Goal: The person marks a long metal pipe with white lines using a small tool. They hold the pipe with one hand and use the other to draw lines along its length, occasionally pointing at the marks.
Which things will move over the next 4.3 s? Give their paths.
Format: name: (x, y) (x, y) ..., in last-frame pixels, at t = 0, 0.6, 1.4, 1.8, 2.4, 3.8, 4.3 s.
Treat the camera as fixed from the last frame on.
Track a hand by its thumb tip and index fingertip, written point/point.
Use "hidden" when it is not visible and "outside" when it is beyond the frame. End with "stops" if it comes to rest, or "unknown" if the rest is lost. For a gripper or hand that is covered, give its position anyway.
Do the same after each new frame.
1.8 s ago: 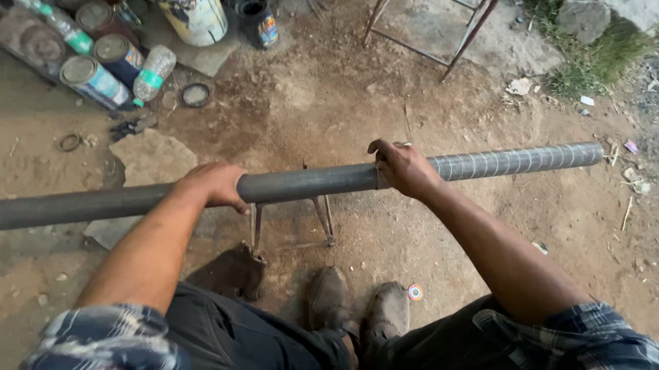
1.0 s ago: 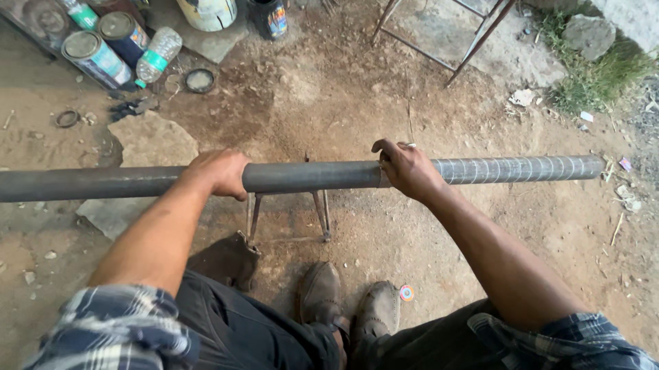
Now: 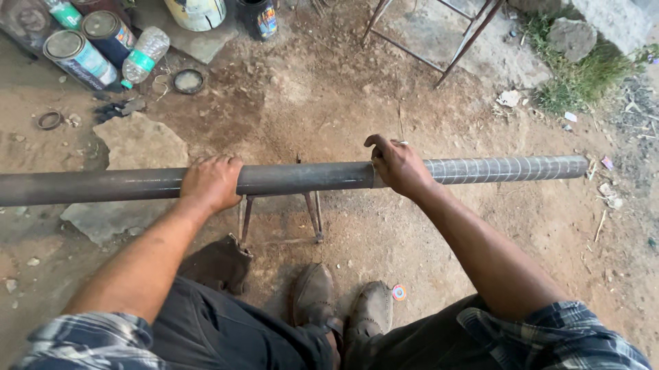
long grey metal pipe: (299, 178) (299, 181) (293, 178) (296, 179) (294, 177) (330, 173) (330, 172)
left hand: (239, 193)/(236, 166) (230, 192)/(231, 167) (224, 201)/(230, 179) (225, 191)/(230, 168) (219, 193)/(221, 169) (382, 191)/(378, 154) (378, 192)/(369, 156)
right hand: (376, 156)/(371, 143) (377, 157)/(371, 144) (371, 159)/(367, 145) (372, 159)/(367, 145) (376, 157)/(370, 144) (414, 269)/(388, 268) (433, 212)/(418, 162)

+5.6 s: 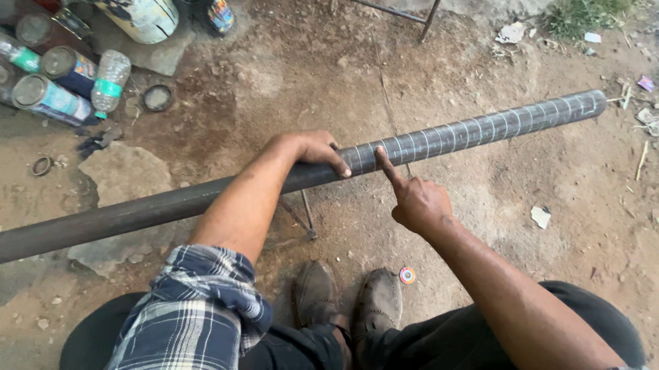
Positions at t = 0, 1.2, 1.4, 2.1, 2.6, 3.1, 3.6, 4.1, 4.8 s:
long grey metal pipe: (307, 174) (302, 177) (302, 176) (308, 171) (308, 171) (308, 171) (329, 162) (326, 163) (318, 166)
left hand: (344, 178)/(337, 165) (341, 188)/(333, 147) (343, 187)/(337, 154) (342, 191)/(335, 148) (340, 187)/(331, 149) (340, 187)/(333, 148) (341, 185)/(330, 146) (335, 183)/(328, 145) (333, 185)/(327, 147)
right hand: (409, 205)/(381, 147) (411, 207)/(387, 145) (410, 206)/(386, 147) (407, 205)/(384, 144) (401, 204)/(373, 151) (388, 211)/(355, 162) (389, 206)/(365, 149) (393, 197)/(426, 128) (393, 198)/(417, 133)

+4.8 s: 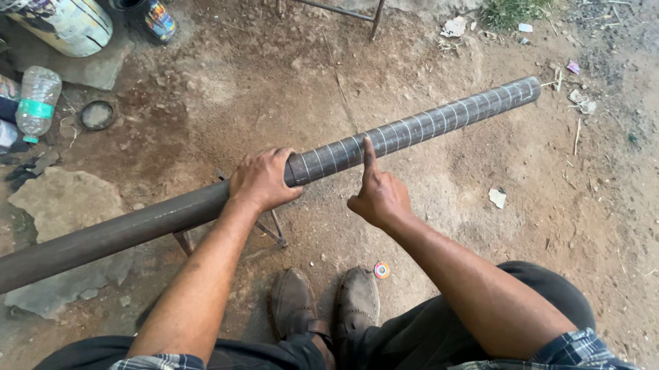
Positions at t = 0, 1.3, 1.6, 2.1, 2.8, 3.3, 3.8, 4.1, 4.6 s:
long grey metal pipe: (282, 175) (268, 184) stops
left hand: (299, 194)/(289, 155) (301, 195)/(293, 160) (301, 194)/(292, 159) (306, 197)/(292, 158) (306, 196)/(293, 158) (312, 194)/(293, 155) (311, 193)/(293, 156) (309, 194)/(293, 159) (252, 204)/(244, 139)
right hand: (360, 202)/(377, 136) (349, 217)/(328, 158) (349, 219)/(329, 158) (348, 223)/(315, 171) (341, 203)/(336, 147) (346, 193)/(345, 139) (352, 192)/(352, 136) (352, 191)/(352, 135) (351, 186)/(354, 131)

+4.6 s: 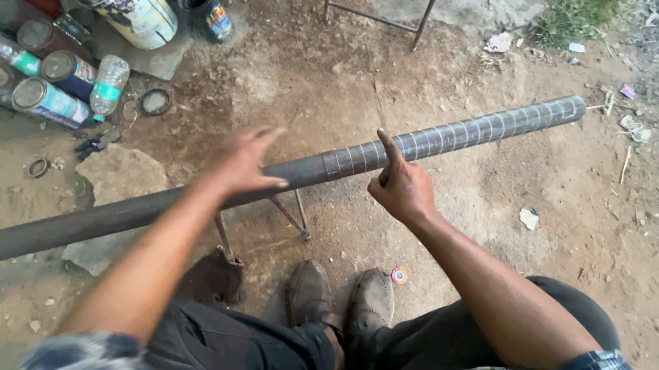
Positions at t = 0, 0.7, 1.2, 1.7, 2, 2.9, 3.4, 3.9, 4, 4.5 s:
long grey metal pipe: (301, 173) (297, 172) (292, 170) (298, 168) (291, 168) (277, 178) stops
small white chalk piece: hidden hidden hidden hidden (364, 165) (337, 149) stops
left hand: (280, 192)/(279, 130) (207, 209)/(198, 180) (207, 221)/(203, 192) (208, 211)/(192, 180) (208, 218)/(198, 187) (217, 216)/(211, 187) stops
right hand: (377, 182)/(384, 128) (375, 178)/(384, 121) (377, 170)/(382, 125) (371, 164)/(373, 137) (363, 166)/(368, 161) (339, 144)/(336, 143) (339, 146)/(340, 148) (338, 147)/(337, 147) stops

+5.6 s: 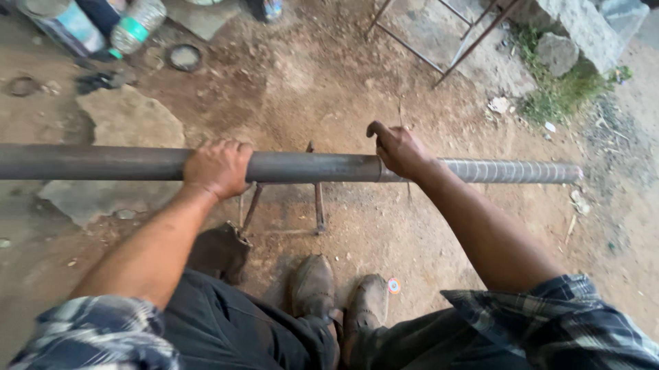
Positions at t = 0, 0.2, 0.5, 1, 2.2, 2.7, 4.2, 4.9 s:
left hand: (245, 174)/(244, 154) (242, 173)/(241, 150) (230, 185)/(235, 160) (235, 186)/(240, 160) (237, 173)/(244, 153) (225, 179)/(228, 157) (228, 171)/(232, 153) (223, 167)/(226, 155)

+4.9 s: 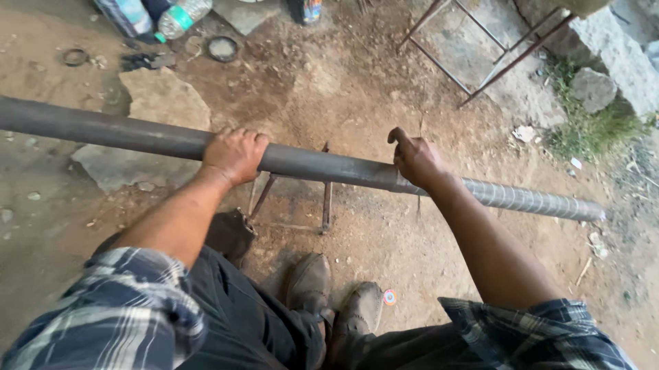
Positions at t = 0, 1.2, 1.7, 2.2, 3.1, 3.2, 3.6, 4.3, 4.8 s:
long grey metal pipe: (319, 166) (372, 163) (371, 162) (370, 163) (375, 164) (372, 165) (364, 163) (373, 162) (362, 160)
left hand: (253, 155)/(258, 144) (341, 157)/(348, 121) (406, 192)/(415, 144) (399, 183)/(405, 149) (397, 182)/(390, 159) (396, 182)/(389, 157) (391, 171)/(391, 151) (389, 183)/(386, 158) (387, 168)/(390, 146)
right hand: (395, 154)/(390, 138) (483, 196)/(483, 163) (440, 210)/(432, 160) (430, 219)/(429, 161) (429, 216)/(423, 165) (429, 217)/(423, 165) (427, 216)/(425, 163) (424, 215)/(425, 161) (423, 214)/(438, 157)

